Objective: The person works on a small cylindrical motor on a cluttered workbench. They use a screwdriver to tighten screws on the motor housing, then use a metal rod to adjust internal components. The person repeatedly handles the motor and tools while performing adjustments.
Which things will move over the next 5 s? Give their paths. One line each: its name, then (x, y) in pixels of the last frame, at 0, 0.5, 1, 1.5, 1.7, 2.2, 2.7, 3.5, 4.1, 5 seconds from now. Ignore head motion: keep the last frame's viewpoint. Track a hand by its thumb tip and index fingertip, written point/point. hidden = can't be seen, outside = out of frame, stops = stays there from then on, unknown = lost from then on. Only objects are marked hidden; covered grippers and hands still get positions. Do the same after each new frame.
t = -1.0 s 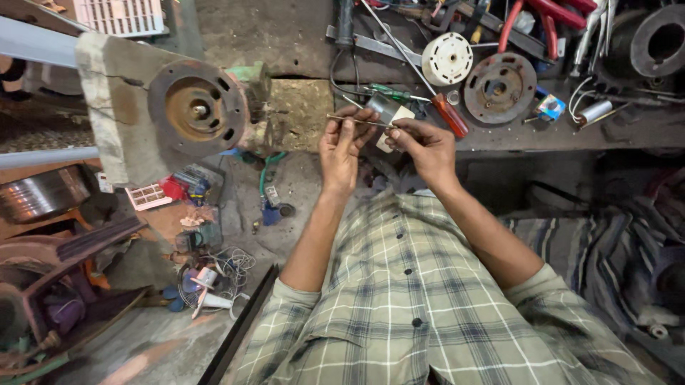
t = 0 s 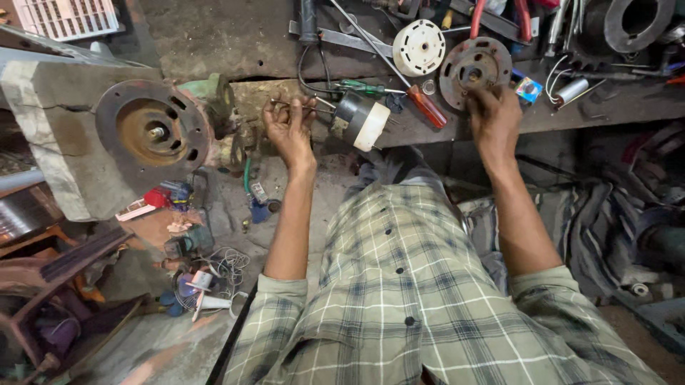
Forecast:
small black and white cylindrical motor: (362, 121) (362, 121) (362, 121) (367, 125) (368, 125) (371, 124) (371, 120) (369, 108) (370, 108) (376, 112)
long thin metal bolt: (301, 107) (300, 109) (302, 106) (330, 112) (332, 118) (331, 128) (339, 127) hidden hidden hidden
left hand: (295, 100)/(278, 93) (294, 101)/(275, 92) (296, 100)/(277, 88) (323, 109)/(301, 89) (325, 114)/(303, 93) (324, 122)/(304, 104) (335, 126)/(333, 111) (377, 148)/(348, 103) (391, 140)/(349, 103) (392, 137)/(346, 100)
right hand: (472, 101)/(476, 91) (478, 99)/(485, 88) (350, 150)/(353, 79) (371, 156)/(375, 99) (371, 157)/(376, 99) (371, 156)/(376, 95) (371, 152)/(374, 91) (364, 139)/(371, 74) (367, 135)/(375, 76) (398, 139)/(400, 139)

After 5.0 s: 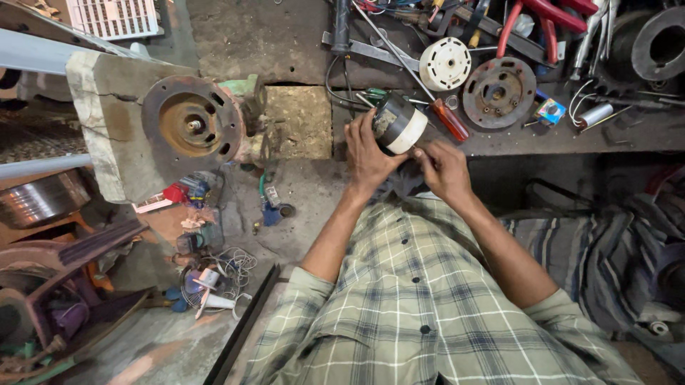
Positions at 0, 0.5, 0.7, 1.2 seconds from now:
right hand: (418, 152)/(420, 152) (418, 153)/(420, 157) (415, 152)/(413, 158) (493, 132)/(495, 126)

